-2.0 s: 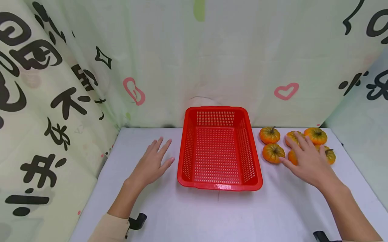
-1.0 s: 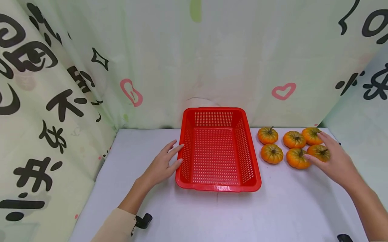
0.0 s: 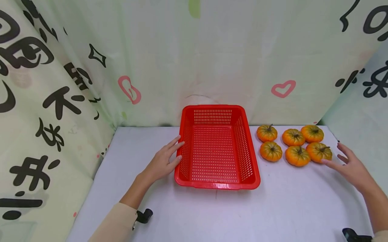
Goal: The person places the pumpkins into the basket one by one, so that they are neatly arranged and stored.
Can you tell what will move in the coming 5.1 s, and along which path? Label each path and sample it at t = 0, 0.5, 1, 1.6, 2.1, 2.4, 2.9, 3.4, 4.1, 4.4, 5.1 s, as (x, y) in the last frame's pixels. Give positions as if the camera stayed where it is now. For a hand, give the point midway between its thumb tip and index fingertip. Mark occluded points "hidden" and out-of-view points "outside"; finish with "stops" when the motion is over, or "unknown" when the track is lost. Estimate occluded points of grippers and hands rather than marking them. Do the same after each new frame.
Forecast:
small orange pumpkin: (319, 153) (319, 153) (319, 153) (318, 153) (319, 153) (321, 153) (328, 151) (321, 140) (283, 131) (267, 128) (234, 117)
right hand: (333, 149) (325, 149) (325, 147) (323, 147) (323, 149) (326, 148) (331, 147) (322, 136) (285, 129) (269, 127) (236, 116)

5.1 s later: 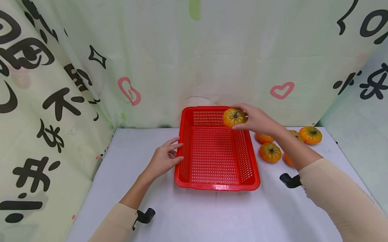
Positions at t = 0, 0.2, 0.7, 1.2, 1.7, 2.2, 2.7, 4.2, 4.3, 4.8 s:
small orange pumpkin: (234, 118) (227, 116) (210, 117) (203, 123) (203, 128) (200, 129) stops
right hand: (236, 118) (228, 116) (213, 116) (207, 123) (206, 126) (205, 128) (205, 128) (249, 123) (256, 124) (287, 134)

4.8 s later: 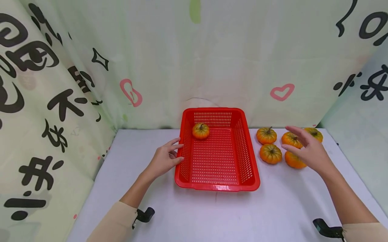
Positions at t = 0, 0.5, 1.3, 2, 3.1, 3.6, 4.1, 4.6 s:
small orange pumpkin: (296, 159) (296, 159) (296, 159) (297, 158) (277, 140) (259, 130) (240, 123) (224, 120)
right hand: (287, 135) (305, 146) (303, 154) (302, 156) (280, 139) (262, 130) (244, 123) (229, 120)

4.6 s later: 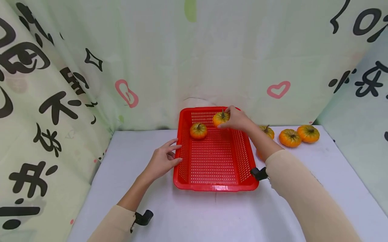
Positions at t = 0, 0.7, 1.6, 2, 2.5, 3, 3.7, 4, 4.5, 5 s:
small orange pumpkin: (222, 120) (217, 128) stops
right hand: (226, 120) (223, 125) (224, 126) (223, 127) (225, 119) (229, 111) (257, 121) (273, 127) (290, 146) (280, 149)

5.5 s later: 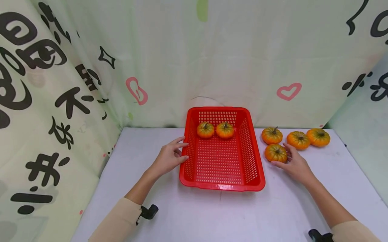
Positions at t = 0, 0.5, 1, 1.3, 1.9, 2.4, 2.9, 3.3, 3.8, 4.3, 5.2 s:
small orange pumpkin: (276, 154) (277, 155) (282, 153) (280, 146) (258, 138) (242, 133) (223, 134) (212, 139) (206, 147) stops
right hand: (281, 151) (280, 153) (286, 151) (283, 144) (261, 137) (245, 133) (227, 133) (217, 139) (211, 144) stops

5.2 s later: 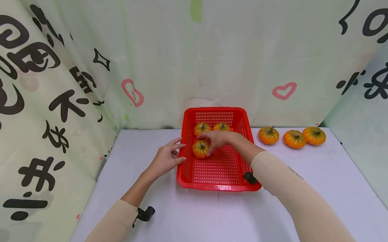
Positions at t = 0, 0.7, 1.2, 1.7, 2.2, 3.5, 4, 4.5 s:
small orange pumpkin: (314, 136) (314, 136) (314, 136) (314, 136) (314, 136) (313, 135) (318, 137) (326, 137)
right hand: (206, 145) (220, 135) (244, 131) (285, 124) (321, 126) (318, 133) (322, 134) (333, 134)

